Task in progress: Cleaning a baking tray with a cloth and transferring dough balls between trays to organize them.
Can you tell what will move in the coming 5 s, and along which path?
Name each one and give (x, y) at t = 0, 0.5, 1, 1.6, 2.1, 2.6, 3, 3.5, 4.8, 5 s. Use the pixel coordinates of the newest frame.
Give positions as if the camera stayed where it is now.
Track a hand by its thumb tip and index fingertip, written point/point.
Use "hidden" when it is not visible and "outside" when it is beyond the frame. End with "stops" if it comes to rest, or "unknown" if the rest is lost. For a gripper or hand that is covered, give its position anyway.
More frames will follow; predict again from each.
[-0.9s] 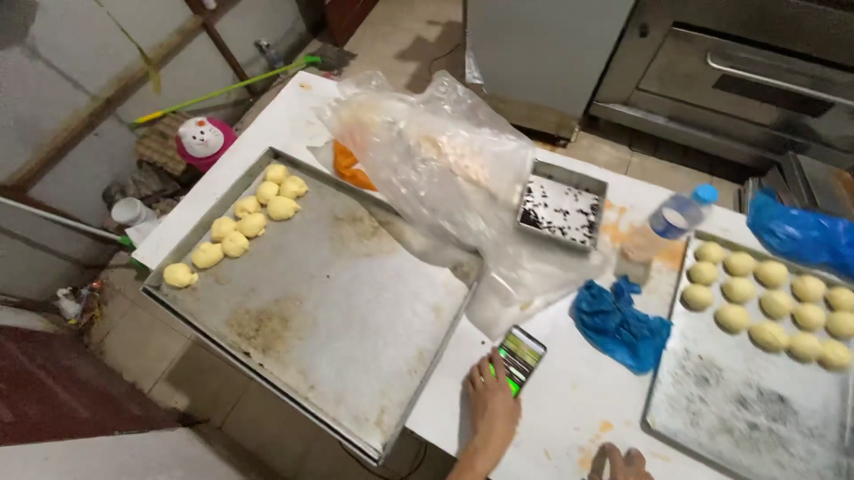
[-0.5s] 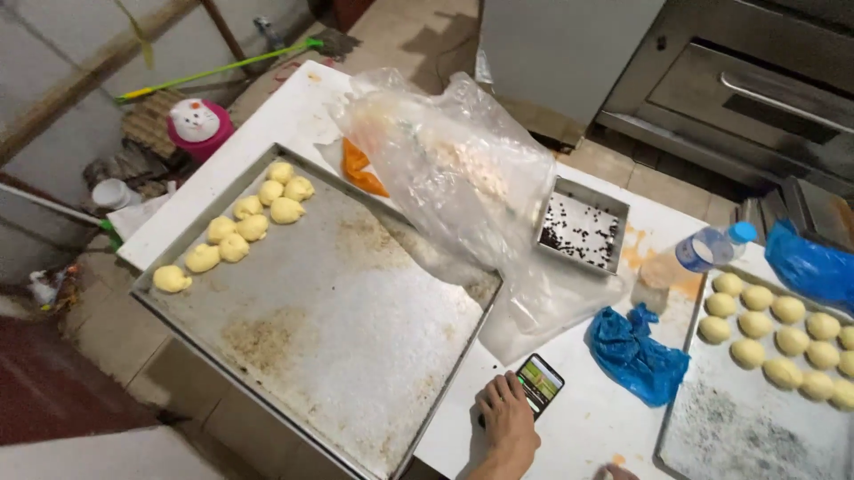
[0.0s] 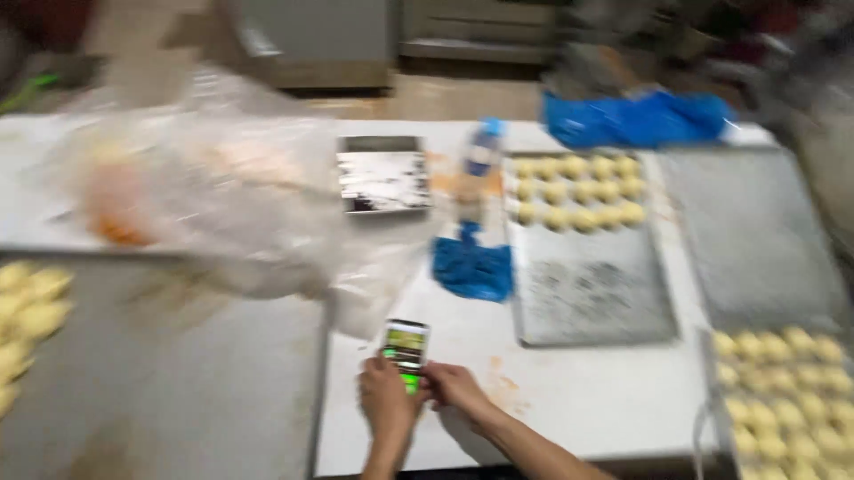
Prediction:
black smartphone with lit screen: (403, 356) (398, 378) (252, 264) (240, 263) (234, 275) stops
yellow dough ball: (15, 273) (15, 273) (15, 273) (15, 273) (15, 273) outside (163, 325) (459, 385) (346, 426) (384, 385)
crumpled blue plastic cloth: (471, 265) (471, 265) (471, 265) (471, 265) (471, 265) (471, 265) (471, 265) (471, 265) (484, 339) (438, 414)
left hand: (427, 390)/(383, 358) (411, 399)/(365, 375) (292, 294)/(222, 281) (277, 280)/(200, 268) (15, 307)/outside (6, 253)/outside (186, 328)/(155, 306) (469, 381)/(462, 366) (350, 425)/(348, 405) (398, 388)/(390, 365)
right hand: (425, 364)/(419, 375) (430, 381)/(417, 385) (432, 380)/(420, 365) (389, 350)/(390, 340) (396, 363)/(402, 346) unknown

